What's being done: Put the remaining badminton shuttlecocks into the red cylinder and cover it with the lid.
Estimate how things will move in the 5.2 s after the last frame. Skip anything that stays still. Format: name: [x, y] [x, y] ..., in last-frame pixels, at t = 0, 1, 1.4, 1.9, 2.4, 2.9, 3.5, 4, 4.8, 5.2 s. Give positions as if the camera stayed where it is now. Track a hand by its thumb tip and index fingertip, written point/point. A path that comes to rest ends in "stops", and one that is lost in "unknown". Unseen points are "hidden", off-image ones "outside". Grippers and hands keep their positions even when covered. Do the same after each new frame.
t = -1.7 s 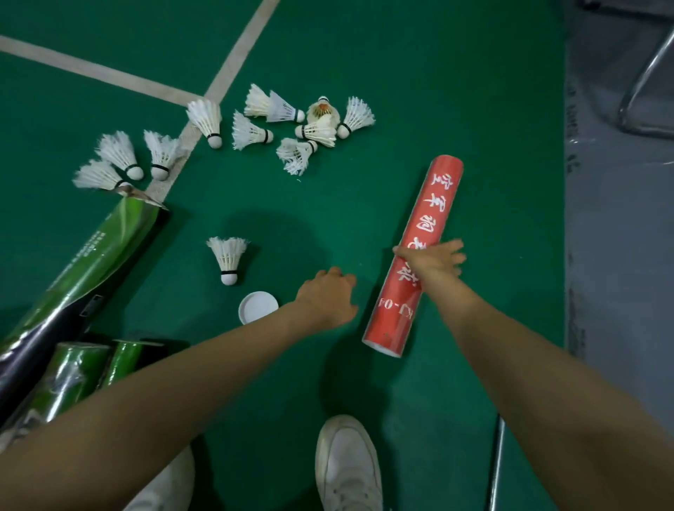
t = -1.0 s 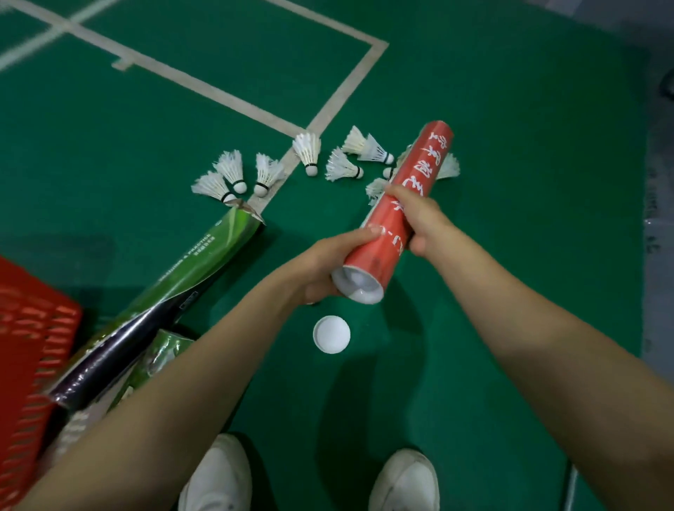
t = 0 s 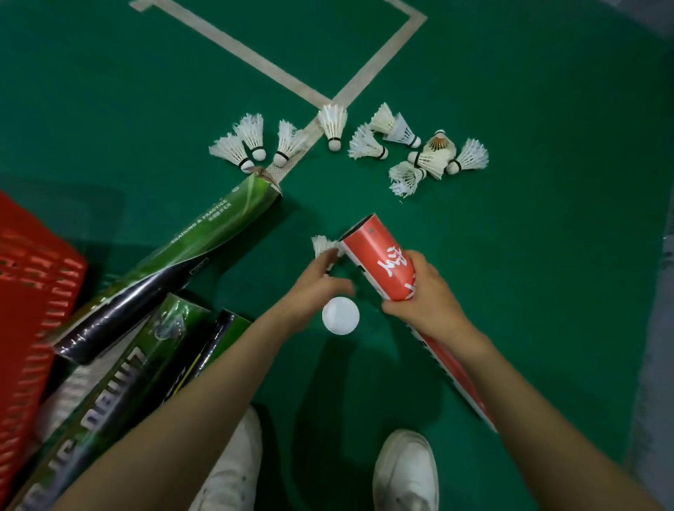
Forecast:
red shuttlecock tube: [416, 314] [446, 316] [424, 275] [409, 258] [424, 265] [425, 271] [423, 259] [426, 262] [437, 266] [446, 271]
white feather shuttlecock: [326, 250] [359, 227] hidden hidden hidden hidden hidden hidden hidden hidden
white feather shuttlecock: [232, 152] [232, 152] [232, 152] [240, 150] [305, 177] hidden hidden hidden hidden hidden
white feather shuttlecock: [252, 135] [252, 135] [252, 135] [252, 135] [252, 135] [252, 135] [260, 140] [328, 166] hidden hidden
white feather shuttlecock: [289, 142] [289, 142] [289, 142] [289, 142] [289, 142] [289, 142] [289, 142] [289, 142] [307, 145] [316, 147]
left hand: [360, 287]/[351, 252] [341, 225]/[352, 223] [274, 183]/[267, 166] [241, 158]/[223, 134] [291, 180]/[296, 192] [303, 168]/[302, 161] [256, 148]/[245, 120] [323, 167]/[326, 173] [296, 154]/[308, 109] [313, 145]/[309, 146]
right hand: [382, 305]/[396, 255] [395, 305]/[408, 253] [364, 258]/[376, 210] [347, 244]/[358, 194] [368, 254]/[382, 201] [369, 261]/[381, 208] [363, 240]/[377, 194] [371, 250]/[387, 195] [378, 243]/[397, 195] [388, 247]/[407, 200]

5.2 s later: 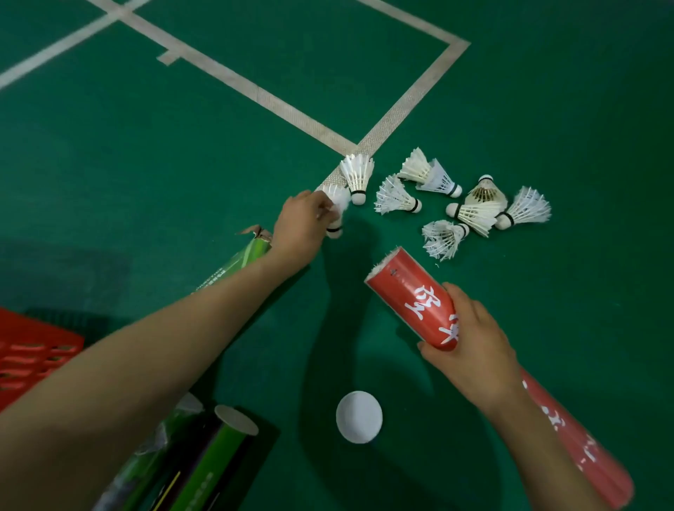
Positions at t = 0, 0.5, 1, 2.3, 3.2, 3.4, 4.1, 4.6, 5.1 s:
red shuttlecock tube: [497, 376] [514, 404] [510, 354] [535, 401] [550, 375] [546, 352] [606, 354] [618, 339] [604, 336]
white feather shuttlecock: [334, 208] [402, 284] hidden hidden hidden hidden hidden hidden hidden
white feather shuttlecock: [357, 176] [357, 176] [357, 176] [405, 265] hidden hidden hidden hidden hidden
frayed white shuttlecock: [444, 238] [444, 238] [444, 238] [444, 238] [444, 238] [444, 238] [464, 226] hidden hidden
left hand: [329, 208]/[325, 208] [386, 297]/[405, 301] [371, 249]/[358, 220] [389, 265]/[395, 273] [449, 222]/[448, 234] [432, 227]/[423, 213] [470, 237]/[461, 207] [516, 193]/[500, 208] [408, 201]/[389, 202]
right hand: [418, 340]/[444, 279] [432, 373]/[461, 304] [439, 324]/[470, 271] [449, 356]/[484, 303] [459, 330]/[493, 277] [478, 310]/[511, 268] [516, 320]/[538, 271] [522, 307]/[536, 251] [510, 301]/[527, 252]

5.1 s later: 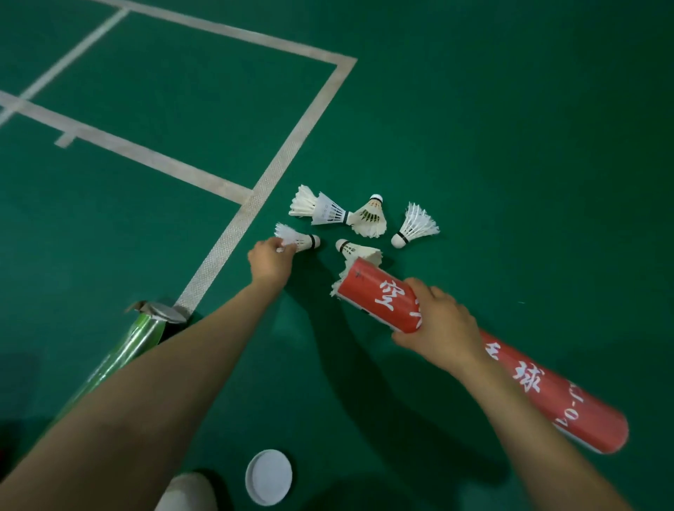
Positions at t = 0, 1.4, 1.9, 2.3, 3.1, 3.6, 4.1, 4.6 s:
red shuttlecock tube: [480, 354] [464, 289] [483, 314] [474, 325] [465, 316] [466, 307] [464, 309] [472, 313]
cream feather shuttlecock: [304, 202] [304, 202] [305, 204] [316, 248] hidden hidden hidden hidden
white plastic shuttlecock: [330, 212] [330, 212] [330, 212] [330, 212] [330, 212] [329, 221] [321, 228] [348, 241]
left hand: [295, 243]/[283, 244] [303, 206]/[301, 195] [299, 203]/[301, 209] [302, 253]/[302, 257] [354, 269]/[357, 242] [332, 229]/[303, 221] [306, 229]/[306, 212] [360, 248]/[356, 216]
right hand: [392, 332]/[405, 276] [385, 277]/[398, 230] [401, 299]/[412, 248] [394, 317]/[400, 263] [389, 311]/[396, 254] [390, 297]/[402, 243] [391, 299]/[400, 249] [395, 309]/[406, 252]

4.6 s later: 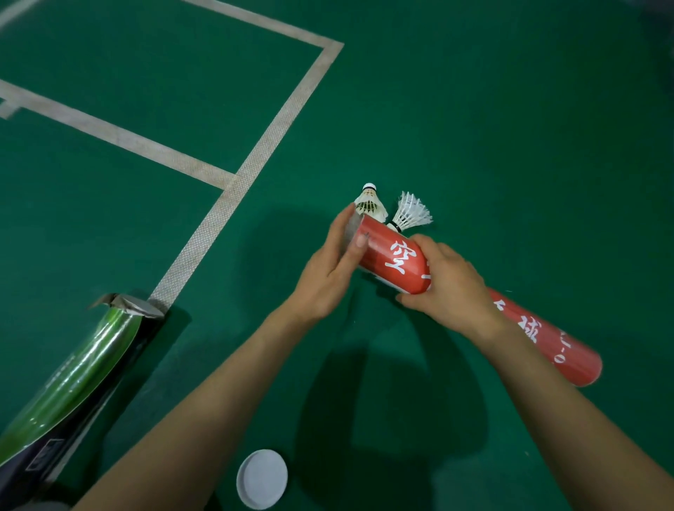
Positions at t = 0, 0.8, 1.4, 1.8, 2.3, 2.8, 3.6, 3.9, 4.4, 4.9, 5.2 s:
red shuttlecock tube: [474, 299] [501, 300] [489, 313] [488, 310] [491, 306] [501, 309] [491, 314] [489, 312] [501, 306] [520, 314] [522, 316]
yellowed feather shuttlecock: [370, 202] [365, 175] [354, 222] [372, 227] hidden hidden hidden hidden hidden hidden hidden
cream feather shuttlecock: [353, 237] [353, 237] [353, 237] [353, 237] [353, 237] [362, 249] [335, 227] [364, 235] hidden hidden hidden
white feather shuttlecock: [410, 213] [410, 213] [410, 213] [410, 213] [410, 213] [410, 213] [410, 213] [410, 213] [410, 213] [418, 211] [387, 222]
left hand: [368, 232]/[360, 201] [375, 199]/[354, 182] [337, 222]/[330, 194] [367, 207]/[377, 185] [378, 217]/[397, 199] [344, 261]/[362, 224] [313, 204]/[325, 213] [343, 216]/[359, 220] [383, 217]/[399, 201] [398, 210]/[420, 182] [388, 220]/[381, 212]
right hand: [396, 298]/[406, 240] [424, 282]/[440, 236] [412, 303]/[423, 247] [412, 306]/[425, 246] [412, 300]/[426, 242] [422, 293]/[438, 243] [415, 303]/[427, 250] [413, 306]/[423, 249] [422, 299]/[437, 242] [441, 296]/[457, 247] [444, 300]/[460, 249]

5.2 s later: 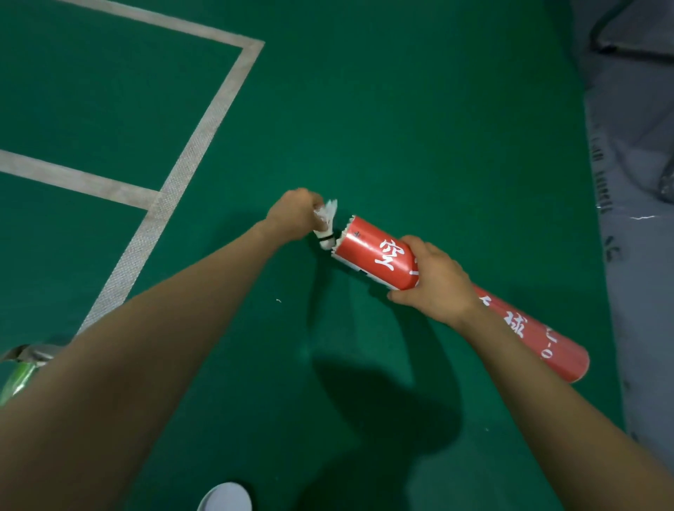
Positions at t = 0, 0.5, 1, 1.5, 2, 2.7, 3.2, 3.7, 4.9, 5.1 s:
red shuttlecock tube: [461, 299] [427, 287] [367, 303] [347, 385] [335, 461] [361, 491] [375, 492] [386, 498] outside outside
white round lid: [225, 500] [225, 500] [225, 500] [225, 500] [225, 500] [225, 500] [225, 500] [220, 504] outside outside
white feather shuttlecock: [325, 222] [247, 160] [232, 202] [193, 315] [145, 425] hidden hidden hidden hidden hidden
left hand: [325, 221]/[318, 213] [240, 166]/[234, 177] [214, 223]/[215, 238] [184, 345]/[216, 349] [155, 479]/[101, 444] [194, 501]/[161, 482] [182, 505]/[155, 463] outside/[202, 467] outside/[119, 463] outside/[116, 454]
right hand: [388, 295]/[398, 241] [344, 276]/[358, 216] [292, 309]/[308, 233] [268, 398]/[272, 316] [254, 479]/[258, 382] [280, 499]/[276, 416] [294, 500]/[283, 423] [307, 510]/[294, 433] outside/[234, 446] outside/[225, 443]

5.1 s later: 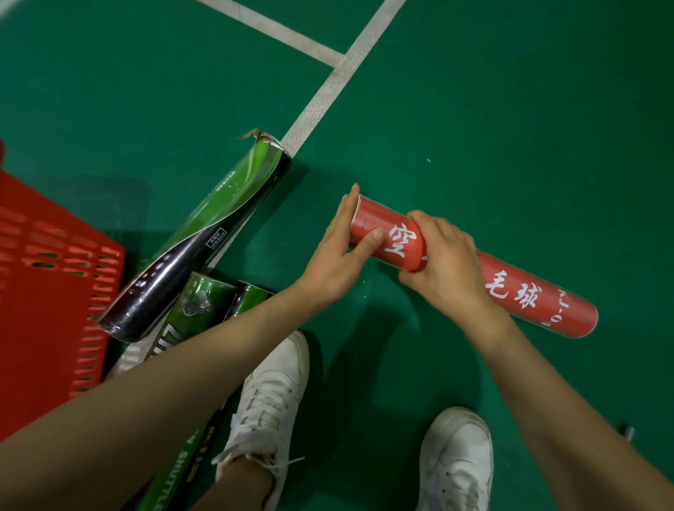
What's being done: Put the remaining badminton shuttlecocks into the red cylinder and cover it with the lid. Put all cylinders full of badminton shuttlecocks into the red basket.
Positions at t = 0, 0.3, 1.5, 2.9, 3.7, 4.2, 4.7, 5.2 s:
red shuttlecock tube: [473, 268] [432, 267] [385, 258] [129, 54] outside outside outside outside
green and black tube with torn end: [197, 238] [197, 238] [216, 219] outside outside outside outside outside
left hand: [385, 228]/[357, 181] [343, 224]/[324, 213] [240, 236]/[220, 183] outside outside outside outside outside
right hand: [401, 270]/[412, 211] [359, 267]/[367, 200] [375, 289]/[416, 241] outside/[107, 12] outside outside outside outside

